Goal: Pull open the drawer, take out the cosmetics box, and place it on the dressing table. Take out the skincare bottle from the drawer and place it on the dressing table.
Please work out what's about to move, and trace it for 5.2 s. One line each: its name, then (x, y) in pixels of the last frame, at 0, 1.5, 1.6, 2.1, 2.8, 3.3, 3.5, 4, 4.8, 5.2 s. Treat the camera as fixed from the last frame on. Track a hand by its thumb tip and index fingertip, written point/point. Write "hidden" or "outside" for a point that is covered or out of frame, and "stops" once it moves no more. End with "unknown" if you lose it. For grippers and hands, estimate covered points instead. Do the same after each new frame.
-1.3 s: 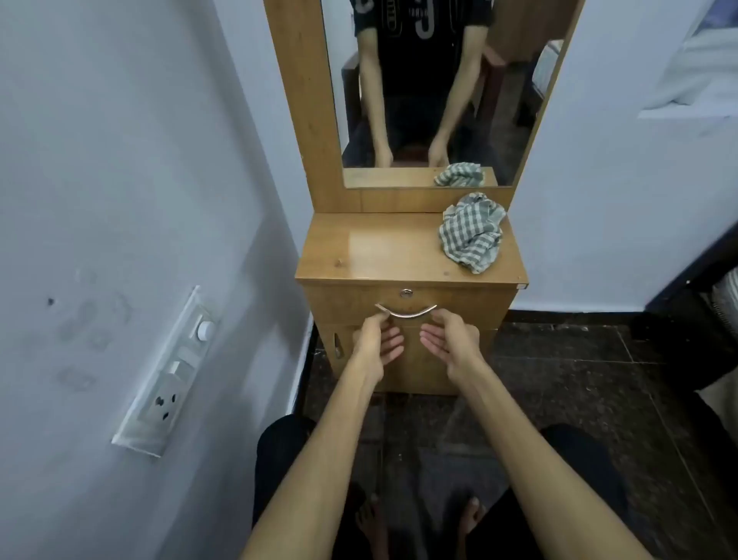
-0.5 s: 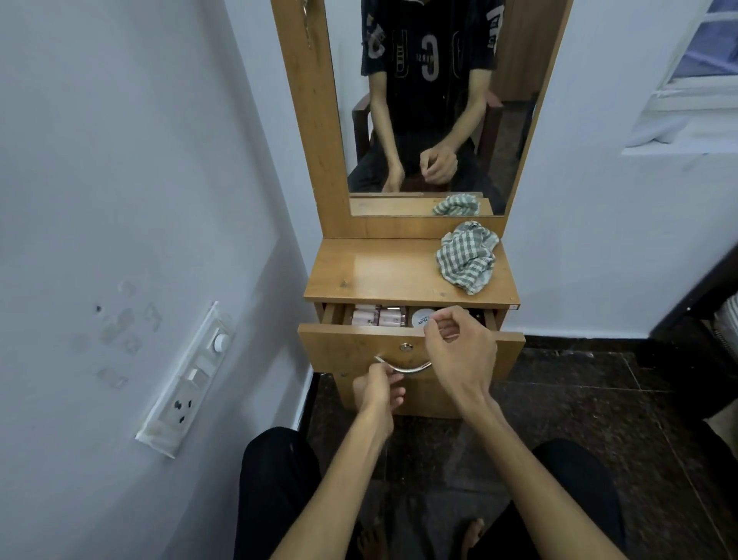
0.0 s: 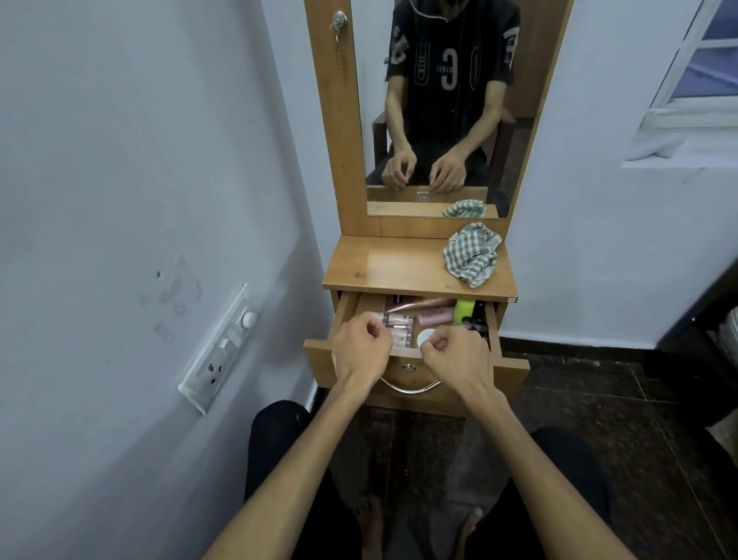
wooden drawer with metal handle: (411, 360) (406, 418) stops
clear pink cosmetics box: (395, 330) (384, 357) (385, 355) (367, 306) (364, 246) stops
pink Vaseline lotion tube: (417, 304) (417, 304) (417, 304) (417, 304) (417, 304) (417, 304) (417, 304) (417, 304) (395, 315) (355, 288)
left hand: (381, 329)/(386, 332) (383, 373)/(364, 352) (379, 366)/(366, 344) (344, 307)/(354, 287) (359, 257)/(351, 238) (347, 255)/(339, 239) (347, 263)/(320, 243) (395, 359)/(391, 328) (380, 315)/(377, 315) (358, 278)/(358, 278)
right hand: (429, 345)/(424, 356) (396, 377)/(404, 385) (397, 376)/(405, 394) (392, 324)/(400, 331) (383, 254)/(388, 253) (379, 250)/(388, 249) (384, 251)/(396, 251) (426, 343)/(423, 339) (414, 349)/(409, 320) (353, 320)/(367, 292)

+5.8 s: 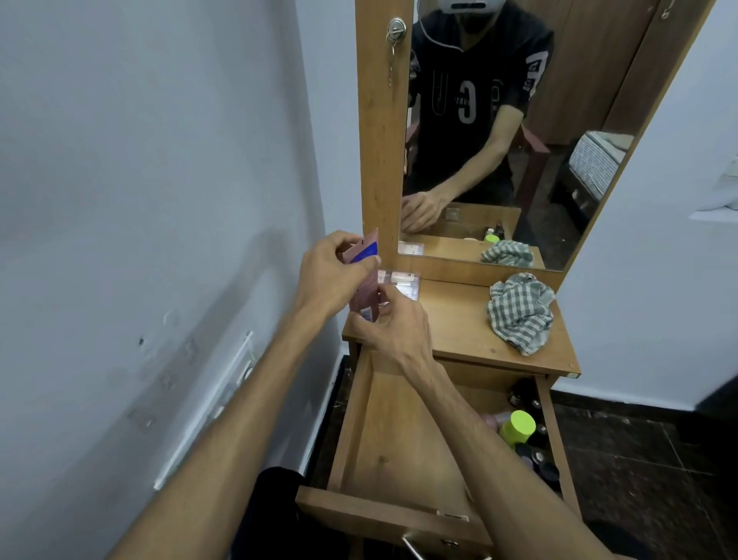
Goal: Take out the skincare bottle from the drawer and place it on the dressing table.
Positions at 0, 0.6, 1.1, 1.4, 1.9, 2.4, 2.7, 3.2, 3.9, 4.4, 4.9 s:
small pink bottle with pale cap: (497, 420) (497, 420) (497, 420) (497, 420) (493, 436) (444, 411) (432, 360) (405, 292) (391, 290) stops
left hand: (376, 260)/(364, 243) (378, 308)/(348, 281) (456, 446)/(452, 417) (483, 466)/(462, 419) (475, 437)/(451, 446) (404, 413)/(418, 406) (405, 381)/(417, 358) (386, 327)/(360, 307) (373, 314)/(354, 308) (382, 321)/(356, 308) (381, 347)/(349, 329)
right hand: (353, 314)/(367, 298) (377, 322)/(387, 289) (497, 408)/(487, 395) (512, 434)/(506, 417) (488, 465)/(487, 440) (438, 409)/(462, 391) (424, 360)/(431, 345) (388, 305)/(401, 305) (379, 307)/(394, 307) (381, 316)/(386, 307) (415, 344)/(414, 331)

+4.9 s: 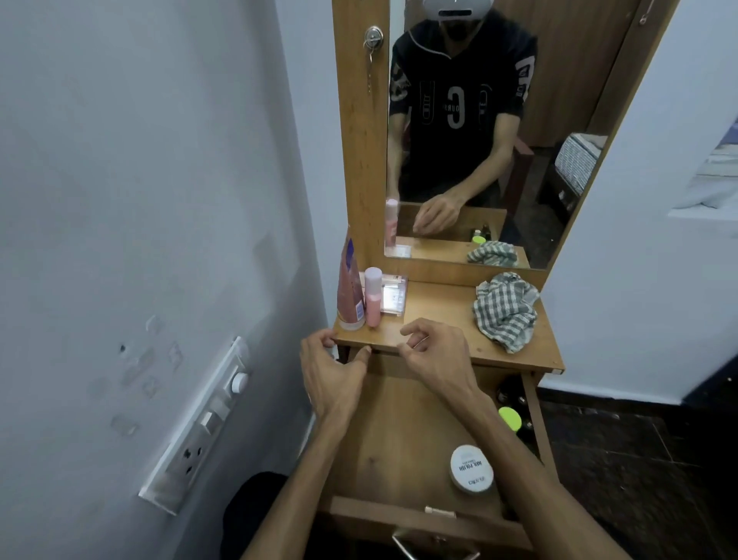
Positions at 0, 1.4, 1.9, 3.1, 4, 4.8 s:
round white jar: (472, 469) (422, 382) (395, 336) (394, 332) (394, 332) (400, 330)
neon green bottle: (509, 420) (509, 420) (509, 420) (503, 433) (497, 423) (445, 298)
left hand: (368, 349)/(336, 332) (446, 396)/(427, 375) (405, 349)/(386, 326) (519, 481)/(496, 446) (517, 474)/(500, 458) (416, 343)/(408, 327)
right hand: (402, 345)/(401, 333) (433, 421)/(430, 379) (390, 351)/(396, 334) (512, 457)/(501, 424) (489, 428)/(494, 413) (440, 291)/(445, 283)

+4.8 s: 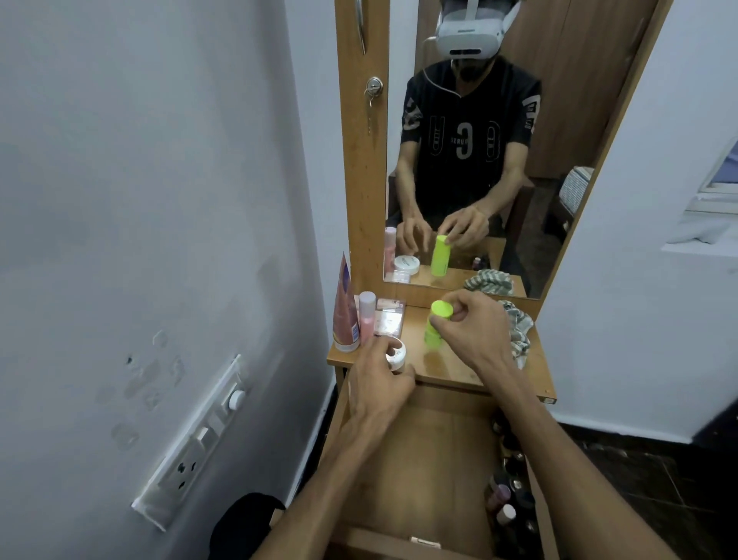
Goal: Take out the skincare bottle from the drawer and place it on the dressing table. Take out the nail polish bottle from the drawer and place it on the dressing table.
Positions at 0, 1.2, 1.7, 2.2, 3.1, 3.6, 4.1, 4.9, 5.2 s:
neon green bottle: (437, 323) (415, 288) stops
slim red bottle with pink cap: (498, 496) (498, 496) (498, 496) (498, 496) (454, 465) (449, 443) hidden hidden hidden
dark nail polish with white cap: (505, 516) (505, 516) (505, 516) (505, 516) (501, 515) (483, 493) (443, 337) (424, 311) (421, 307)
left hand: (409, 366)/(401, 350) (456, 455)/(459, 440) (486, 503)/(487, 481) (494, 503)/(508, 487) (455, 475)/(459, 462) (448, 449)/(452, 436) (420, 321)/(426, 308) (413, 299)/(410, 289) (420, 300)/(416, 290)
right hand: (433, 316)/(438, 309) (483, 380)/(472, 372) (528, 492)/(519, 484) (504, 511)/(507, 497) (503, 504)/(502, 494) (487, 488)/(507, 500) (451, 332)/(447, 331) (426, 302)/(425, 299) (434, 309)/(434, 300)

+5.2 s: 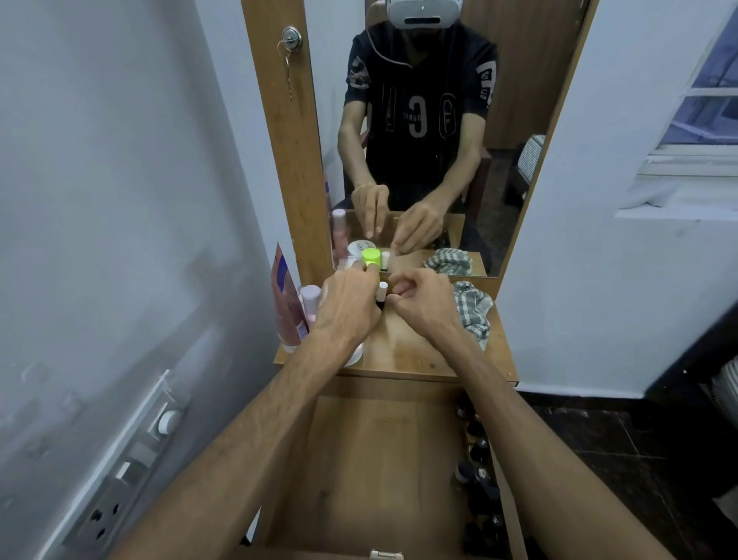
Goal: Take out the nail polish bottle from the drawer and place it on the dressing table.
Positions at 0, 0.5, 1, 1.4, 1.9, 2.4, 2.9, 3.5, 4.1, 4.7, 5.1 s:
nail polish with gray cap: (462, 473) (462, 473) (462, 473) (457, 477) (417, 429) (380, 315) (367, 306) (367, 311) stops
lime nail polish with black cap: hidden hidden hidden hidden (473, 445) (420, 373) (380, 317) (376, 311) stops
glittery nail polish with black cap: (473, 541) (473, 541) (473, 541) (473, 541) (473, 541) (473, 541) (473, 541) (473, 541) (473, 541) (473, 541) (458, 535)
left hand: (372, 290)/(367, 279) (441, 412)/(435, 408) (461, 502)/(461, 474) (463, 494)/(460, 479) (425, 439)/(418, 430) (383, 323)/(383, 315) (361, 306)/(360, 302) (368, 305)/(363, 297) (453, 471)/(465, 466) (473, 528)/(474, 511) (490, 557)/(478, 537)
right hand: (388, 298)/(387, 288) (448, 379)/(442, 378) (506, 473)/(494, 471) (493, 468)/(485, 454) (480, 457)/(478, 451) (431, 357)/(426, 354) (385, 300)/(379, 300) (402, 309)/(387, 301) (484, 451)/(477, 453) (499, 519)/(494, 495) (492, 533)/(485, 516)

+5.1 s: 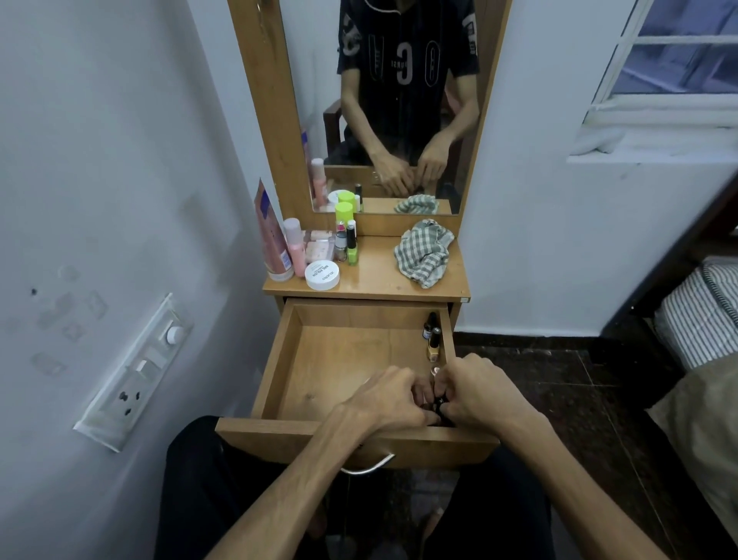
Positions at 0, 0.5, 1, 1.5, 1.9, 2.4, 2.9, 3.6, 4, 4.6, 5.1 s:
glittery nail polish with black cap: (414, 409) (399, 402) (349, 272) (344, 255) (343, 253) (344, 260) (344, 260) (344, 260) (344, 260) hidden hidden
clear nail polish with black cap: (441, 405) (421, 405) (366, 280) (360, 261) (359, 261) stops
nail polish with silver cap: (436, 373) (436, 373) (436, 373) (436, 373) (436, 373) (436, 373) (436, 373) (421, 379) (366, 300) (346, 271) (345, 265)
all-black nail polish bottle: (439, 388) (439, 388) (439, 388) (439, 388) (439, 388) (439, 388) (439, 388) (433, 392) (399, 321) (365, 273) (362, 270)
left hand: (435, 415)/(429, 406) (403, 400)/(401, 391) (347, 269)/(354, 258) (343, 257)/(348, 242) (341, 253)/(344, 238) (391, 325)/(394, 319) (425, 386)/(435, 365) (420, 383)/(420, 372) (369, 304)/(362, 297) (346, 267)/(342, 259) (337, 273)/(336, 256)
right hand: (439, 401)/(435, 391) (424, 390)/(424, 389) (373, 265)/(368, 266) (364, 245)/(355, 243) (363, 249)/(354, 234) (429, 319)/(422, 323) (446, 378)/(441, 370) (430, 384)/(429, 377) (401, 314)/(399, 305) (360, 260)/(359, 250) (367, 265)/(364, 250)

